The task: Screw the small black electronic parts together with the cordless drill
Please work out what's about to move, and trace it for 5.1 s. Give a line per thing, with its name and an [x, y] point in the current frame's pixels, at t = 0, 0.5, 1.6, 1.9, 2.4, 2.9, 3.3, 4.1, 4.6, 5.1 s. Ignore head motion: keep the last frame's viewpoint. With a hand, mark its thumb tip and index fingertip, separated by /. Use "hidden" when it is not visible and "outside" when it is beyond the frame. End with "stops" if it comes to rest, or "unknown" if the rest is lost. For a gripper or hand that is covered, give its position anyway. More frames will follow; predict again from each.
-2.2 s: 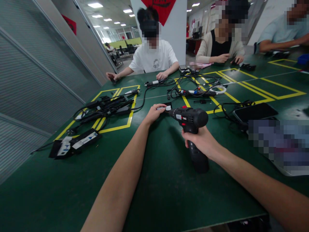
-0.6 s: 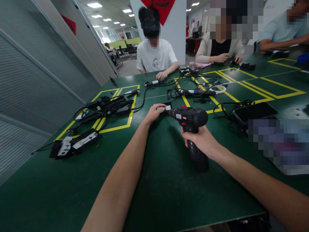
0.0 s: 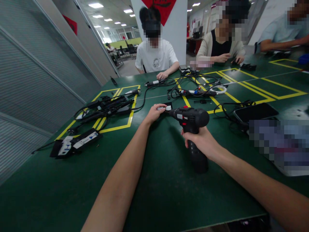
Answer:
black cordless drill: [194, 129] [193, 129] [194, 128] [193, 128] [192, 132] [172, 145] [170, 150] [177, 159] stops
left hand: [165, 109]/[167, 107] [165, 109]/[167, 107] [165, 110]/[167, 107] [165, 110]/[167, 107] [165, 110]/[166, 106] [168, 114]/[165, 104] [166, 114]/[167, 106] [173, 111]/[176, 102] [162, 112]/[163, 108] [169, 114]/[167, 107]
right hand: [183, 136]/[182, 134] [182, 136]/[182, 135] [183, 136]/[182, 134] [183, 136]/[182, 134] [181, 137]/[179, 135] [180, 157]/[177, 132] [173, 165]/[174, 138] [169, 107]/[168, 97] [180, 105]/[174, 105] [173, 109]/[171, 107]

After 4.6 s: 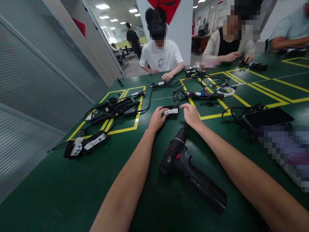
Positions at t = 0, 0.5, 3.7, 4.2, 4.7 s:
small black electronic part with white label: [171, 110] [173, 113] hidden hidden [50, 205]
left hand: [168, 114]/[169, 110] [175, 117]/[173, 110] unknown
right hand: [186, 108]/[180, 108] [179, 112]/[177, 109] unknown

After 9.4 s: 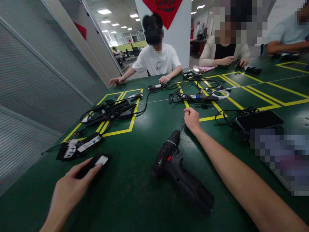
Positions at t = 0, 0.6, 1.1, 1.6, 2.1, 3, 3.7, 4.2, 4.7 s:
black cordless drill: [175, 167] [175, 167] [175, 167] [175, 167] [175, 168] [194, 136] [198, 142] [194, 143] [194, 142]
small black electronic part with white label: [94, 166] [169, 118] [169, 119] [168, 120] [170, 118] [168, 118] [166, 117] stops
left hand: [98, 163]/[92, 158] [173, 122]/[171, 115] [172, 123]/[171, 114] [171, 122]/[172, 118] [171, 121]/[172, 118] [169, 120]/[170, 116] stops
right hand: [188, 112]/[183, 111] [187, 111]/[182, 110] [170, 119]/[169, 113] [170, 118]/[170, 114] [163, 149]/[169, 137] [182, 140]/[180, 132] [183, 143]/[182, 143] [180, 145]/[181, 146] [181, 145]/[181, 145]

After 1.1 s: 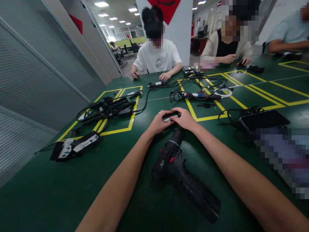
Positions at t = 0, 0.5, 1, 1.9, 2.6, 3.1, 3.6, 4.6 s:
black cordless drill: [178, 169] [178, 169] [178, 170] [199, 136] [203, 142] [198, 144] [199, 143] [195, 140]
small black electronic part with white label: [170, 117] [169, 119] [172, 117] [169, 116] [167, 116] [166, 115] stops
left hand: [173, 122]/[173, 113] [173, 121]/[174, 117] [173, 120]/[174, 116] [170, 119]/[171, 115] [169, 118]/[170, 115] [168, 118]/[169, 115] [168, 118]/[169, 115] [165, 118]/[167, 114]
right hand: [171, 118]/[170, 111] [172, 117]/[171, 113] [165, 150]/[170, 136] [187, 141]/[183, 132] [188, 144]/[186, 143] [184, 146]/[185, 147] [185, 146]/[184, 146] [181, 143]/[182, 145]

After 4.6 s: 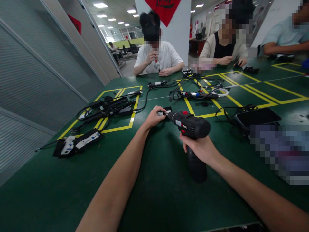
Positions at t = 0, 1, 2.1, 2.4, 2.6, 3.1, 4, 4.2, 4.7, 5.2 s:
black cordless drill: [193, 135] [184, 137] [186, 134] [186, 135] [186, 135] [187, 135] stops
right hand: [180, 137]/[181, 140] [174, 141]/[173, 132] [177, 144]/[177, 139] [177, 144]/[177, 139] [177, 144]/[177, 139] [179, 145]/[177, 139] [181, 144]/[180, 140] [181, 143]/[178, 139] stops

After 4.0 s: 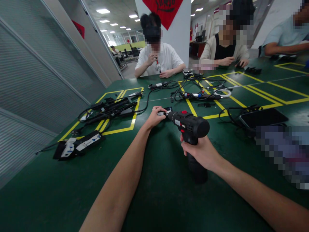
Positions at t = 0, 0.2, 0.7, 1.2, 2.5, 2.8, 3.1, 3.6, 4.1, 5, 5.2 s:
right hand: [184, 146]/[183, 142] [184, 146]/[181, 141] [183, 146]/[181, 141] [184, 146]/[181, 141] [182, 145]/[181, 139] [177, 145]/[179, 135] [180, 143]/[179, 136] [179, 144]/[180, 136] [181, 143]/[180, 139] stops

